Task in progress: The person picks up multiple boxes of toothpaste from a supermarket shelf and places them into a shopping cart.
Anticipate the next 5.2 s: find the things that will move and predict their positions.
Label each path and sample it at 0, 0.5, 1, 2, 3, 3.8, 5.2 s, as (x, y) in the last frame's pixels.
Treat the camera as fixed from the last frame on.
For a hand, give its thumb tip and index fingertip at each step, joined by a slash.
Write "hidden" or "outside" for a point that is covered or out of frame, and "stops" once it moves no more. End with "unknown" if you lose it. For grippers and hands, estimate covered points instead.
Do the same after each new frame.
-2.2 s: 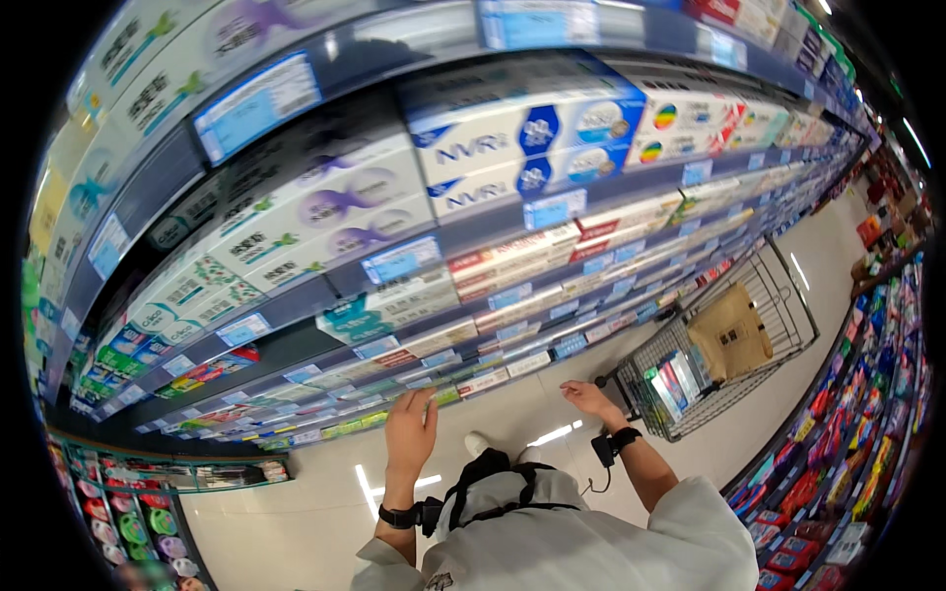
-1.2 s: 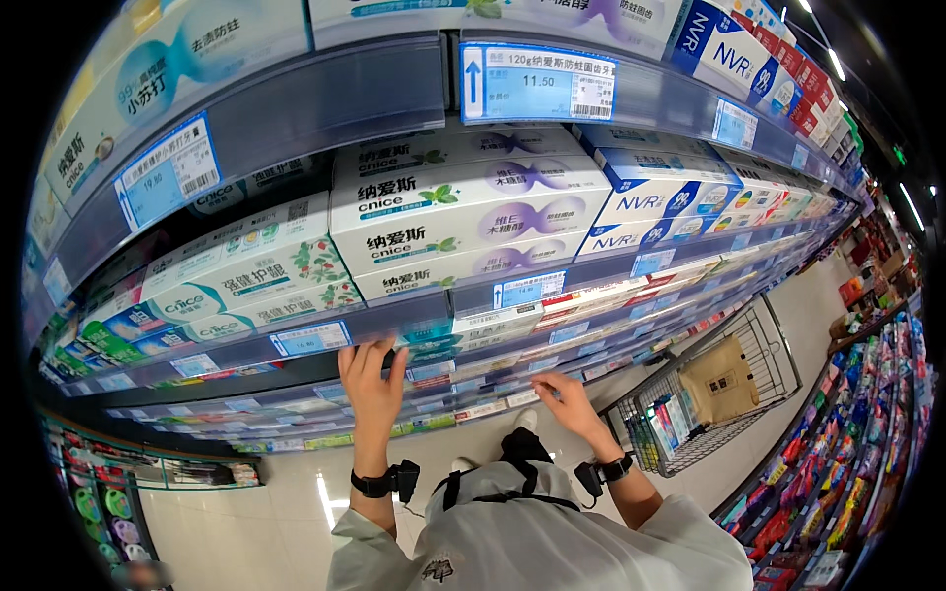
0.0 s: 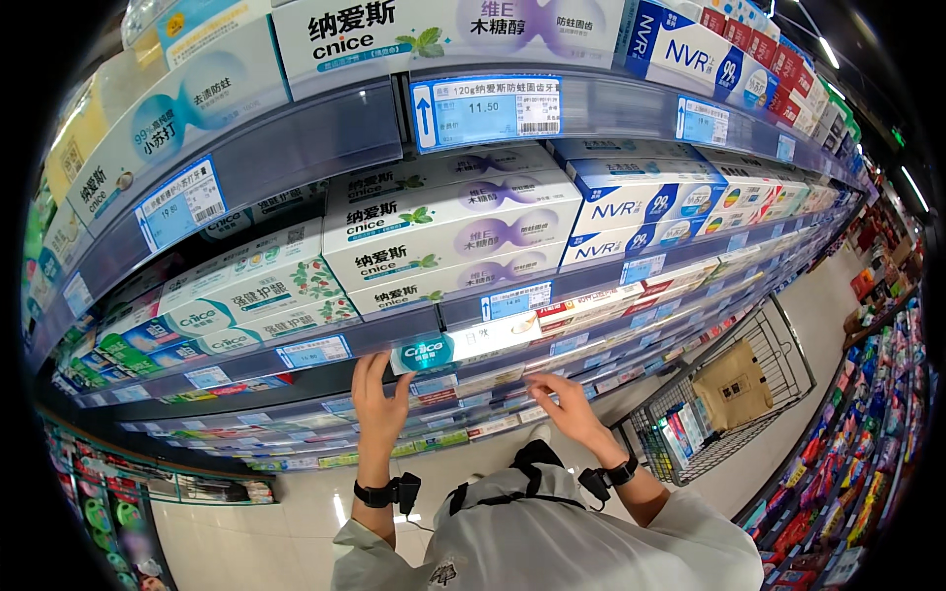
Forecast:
teal and white Cnice toothpaste box: (466, 344) (467, 360) (498, 423) (593, 441) (674, 453) (666, 445) (678, 442)
left hand: (409, 373)/(390, 350) (404, 382)/(403, 373) (432, 430)/(436, 406) (587, 428)/(594, 443) (653, 437)/(646, 424) (588, 466)/(581, 455) outside
right hand: (538, 391)/(533, 377) (532, 357)/(516, 332) (559, 403)/(546, 378) (633, 432)/(612, 417) (664, 461)/(654, 455) (664, 454)/(668, 448) (646, 475)/(641, 470)

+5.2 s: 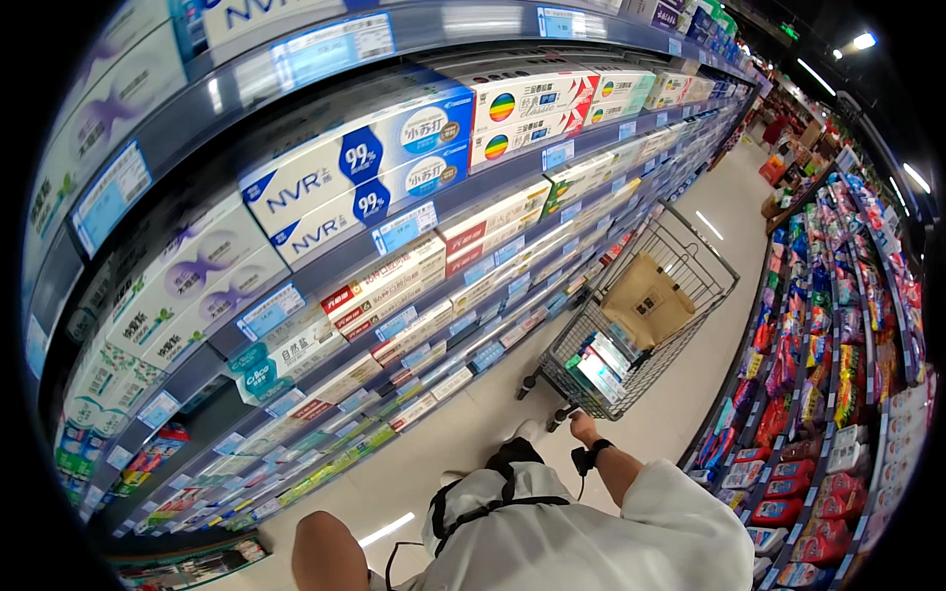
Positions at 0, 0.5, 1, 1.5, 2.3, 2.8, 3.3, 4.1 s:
right hand: (574, 420)/(569, 415) (562, 430)/(558, 428) (520, 397)/(516, 394) (382, 380)/(368, 347) (365, 386)/(358, 342) stops

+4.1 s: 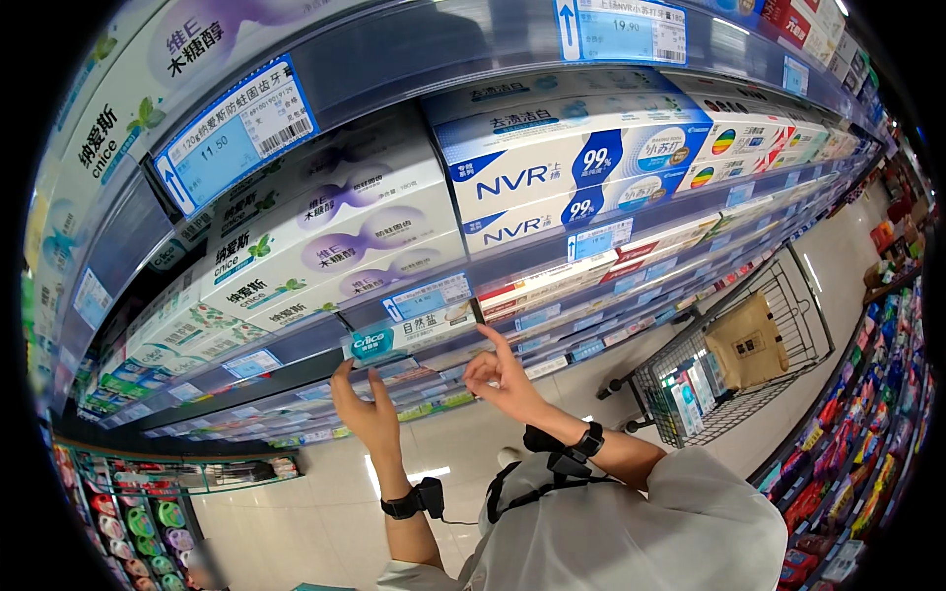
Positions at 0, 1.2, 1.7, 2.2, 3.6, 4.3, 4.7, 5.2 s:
teal and white Cnice toothpaste box: (412, 329) (394, 335) (378, 377) (458, 455) (736, 404) (732, 377) (697, 399) (698, 390)
left hand: (371, 374)/(354, 363) (363, 372)/(324, 357) (341, 413)/(299, 404) (475, 475)/(463, 460) (672, 387)/(667, 372) (582, 409)/(568, 406) (561, 433)/(551, 431) (561, 452)/(555, 449)

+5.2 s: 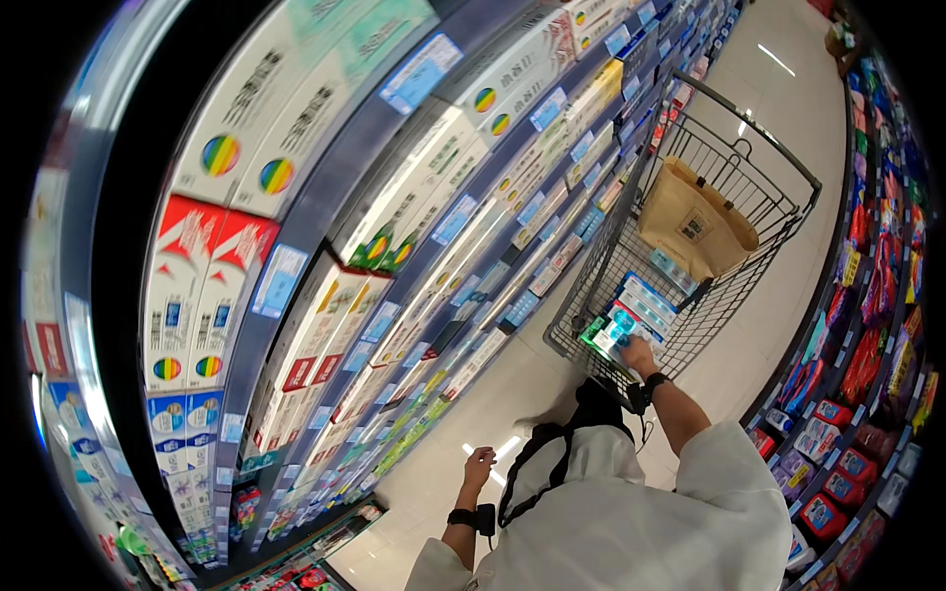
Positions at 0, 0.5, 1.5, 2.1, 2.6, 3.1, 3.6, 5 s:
teal and white Cnice toothpaste box: (259, 458) (259, 458) (259, 458) (270, 441) (272, 440) (265, 447) (291, 507) (420, 450)
left hand: (494, 452)/(493, 447) (452, 465)/(453, 458) (298, 494)/(289, 491) (273, 441)/(259, 439) (273, 438)/(266, 437) (269, 445)/(256, 441) (307, 501)/(298, 499) (371, 463)/(402, 460)
right hand: (621, 347)/(625, 335) (580, 366)/(595, 348) (325, 485)/(316, 476) (298, 481)/(294, 480) (295, 480)/(291, 479) (301, 482)/(297, 482) (319, 503)/(293, 504) (465, 412)/(467, 422)

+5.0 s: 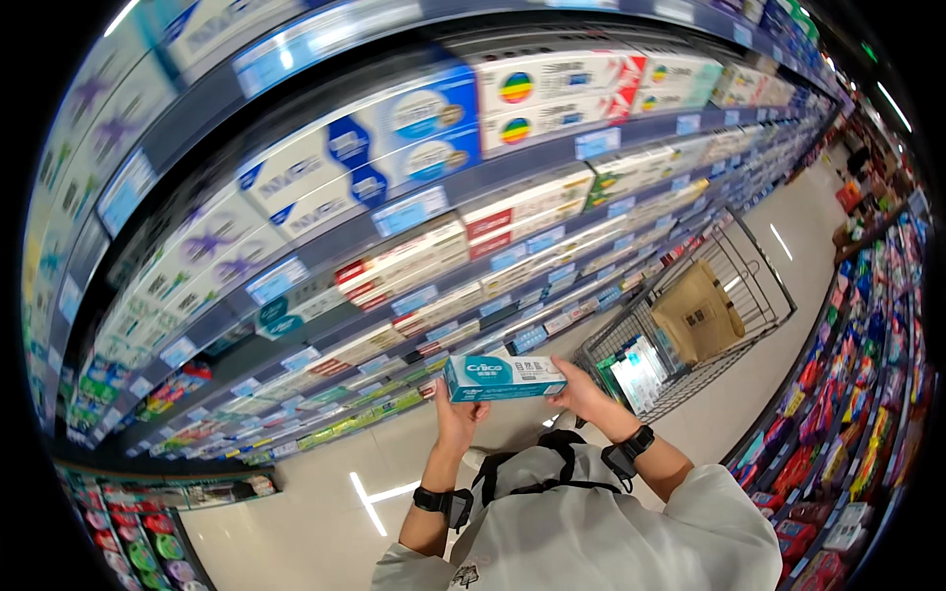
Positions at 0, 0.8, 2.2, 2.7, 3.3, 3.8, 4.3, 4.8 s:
teal and white Cnice toothpaste box: (504, 377) (653, 356) (647, 370) stops
left hand: (439, 376)/(481, 381) (599, 323)/(615, 341) (492, 439)/(476, 424) (495, 442)/(486, 436) (479, 455)/(475, 452) (445, 490)/(446, 490) (380, 430)/(376, 426) (327, 373)/(312, 359)
right hand: (555, 355)/(543, 370) (690, 361)/(665, 385) (644, 378)/(647, 371) (640, 386)/(647, 382) (611, 418)/(612, 414) (601, 414)/(614, 407) (530, 397)/(530, 382) (373, 375)/(356, 351)

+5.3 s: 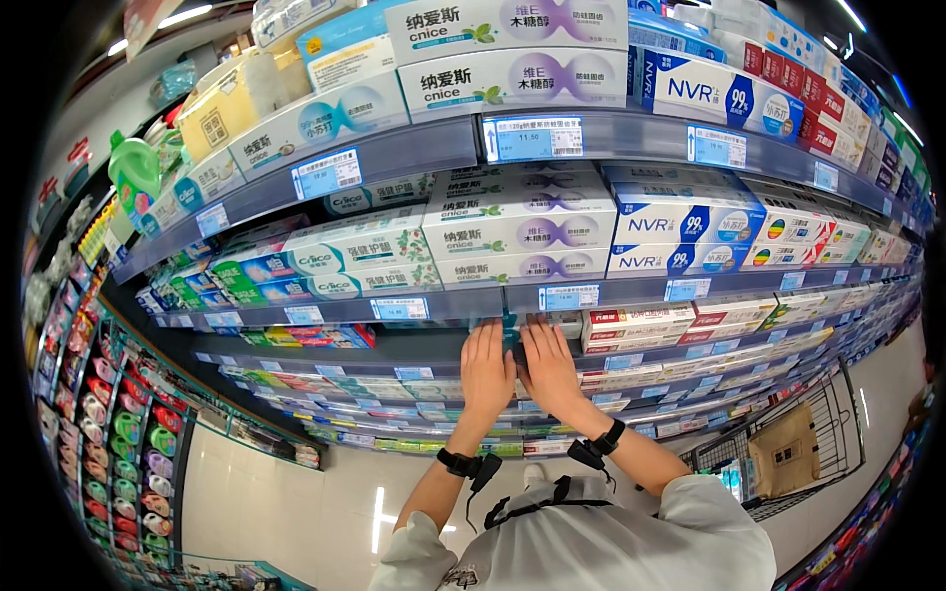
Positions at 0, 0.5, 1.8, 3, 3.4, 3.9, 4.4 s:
teal and white Cnice toothpaste box: (517, 327) (532, 337) (639, 461) (724, 481) (730, 498) (757, 474) (731, 486)
left hand: (510, 353)/(500, 323) (511, 353)/(515, 327) (591, 456)/(584, 428) (692, 460)/(688, 461) (715, 479)/(712, 472) (661, 484)/(655, 485) (659, 496)/(654, 493)
right hand: (527, 366)/(528, 331) (528, 393)/(527, 358) (693, 452)/(685, 442) (738, 490)/(721, 482) (718, 509)/(711, 504) (747, 485)/(753, 481) (725, 489)/(727, 490)

